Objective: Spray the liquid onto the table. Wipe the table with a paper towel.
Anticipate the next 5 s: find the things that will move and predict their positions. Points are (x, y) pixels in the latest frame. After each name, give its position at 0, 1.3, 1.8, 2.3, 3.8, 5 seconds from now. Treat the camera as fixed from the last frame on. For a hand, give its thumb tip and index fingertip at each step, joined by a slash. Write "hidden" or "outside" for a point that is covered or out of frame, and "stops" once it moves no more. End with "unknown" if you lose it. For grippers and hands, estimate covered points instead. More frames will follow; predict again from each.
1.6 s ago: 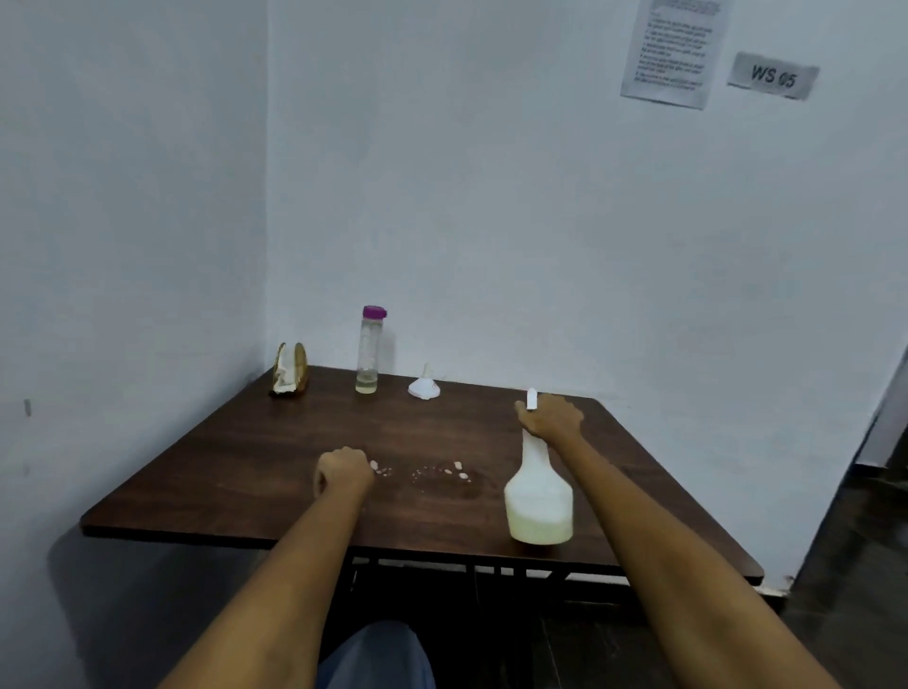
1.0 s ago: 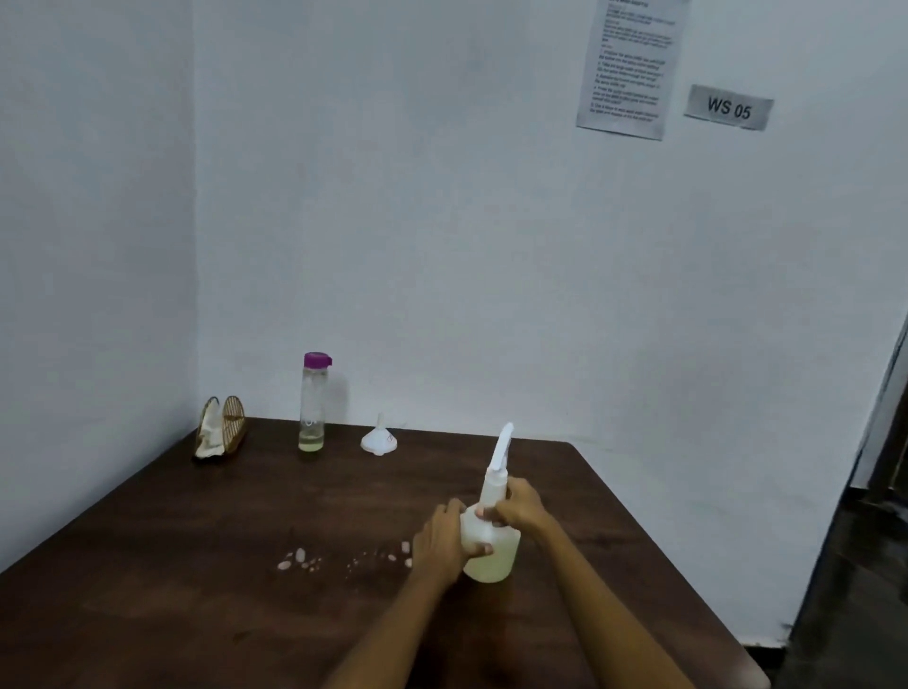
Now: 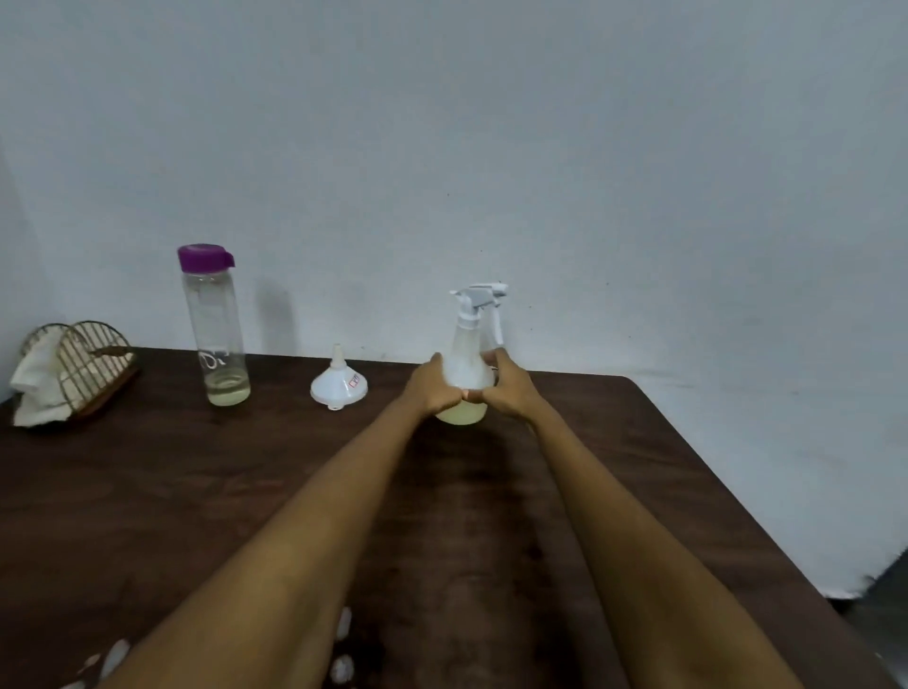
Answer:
folded white paper towel: hidden hidden (6, 398) outside (359, 637) (554, 675)
left hand: (458, 393)/(445, 369) outside unknown
right hand: (459, 394)/(481, 359) (117, 413)/(163, 381) outside/(26, 385) outside (306, 656)/(319, 647) outside/(516, 682)

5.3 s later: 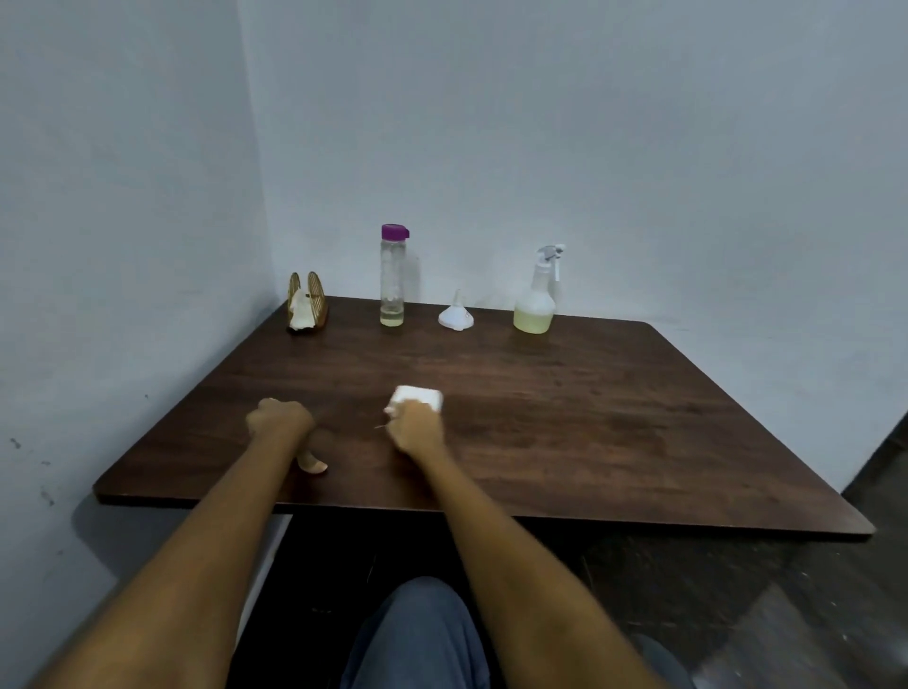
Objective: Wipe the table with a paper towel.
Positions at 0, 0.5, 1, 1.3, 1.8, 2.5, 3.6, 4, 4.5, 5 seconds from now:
folded white paper towel: (416, 399) (523, 389) (435, 368) (351, 382) (635, 413) (457, 428) (506, 444) (509, 471) (573, 456) (603, 437)
left hand: (329, 467)/(280, 416) (321, 473)/(278, 394) (273, 430)/(271, 428) (269, 426)/(276, 415) (294, 435)/(280, 431) (328, 440)/(300, 405) (336, 425)/(304, 390) (379, 422)/(349, 386) (360, 427)/(329, 394) (310, 420)/(277, 398)
right hand: (396, 420)/(404, 415) (513, 404)/(517, 400) (417, 373)/(421, 379) (342, 407)/(344, 394) (619, 419)/(622, 432) (448, 451)/(444, 434) (496, 468)/(495, 461) (482, 499)/(482, 485) (556, 480)/(551, 470) (575, 442)/(575, 444)

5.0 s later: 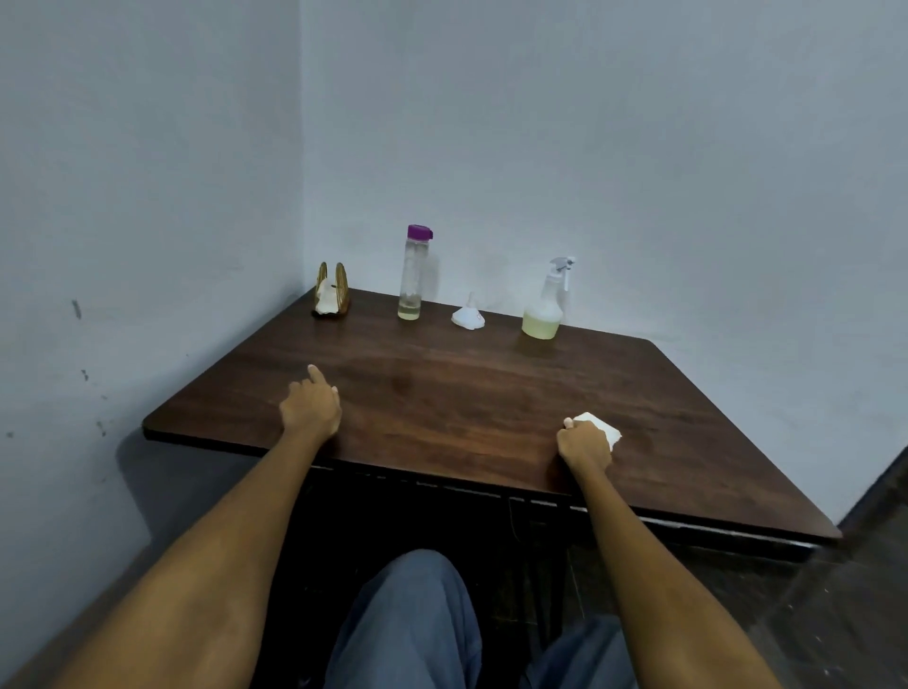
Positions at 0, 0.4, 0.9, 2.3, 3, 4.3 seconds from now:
folded white paper towel: (596, 429) (420, 372) (401, 361) (410, 405) (582, 448) outside
left hand: (333, 385)/(305, 364) (283, 363)/(253, 351) (285, 357)/(250, 343) (329, 369)/(303, 354) (480, 382)/(464, 364) outside
right hand: (569, 431)/(570, 435) (396, 382)/(402, 384) (385, 378)/(387, 369) (398, 427)/(391, 414) (556, 459)/(556, 457) outside

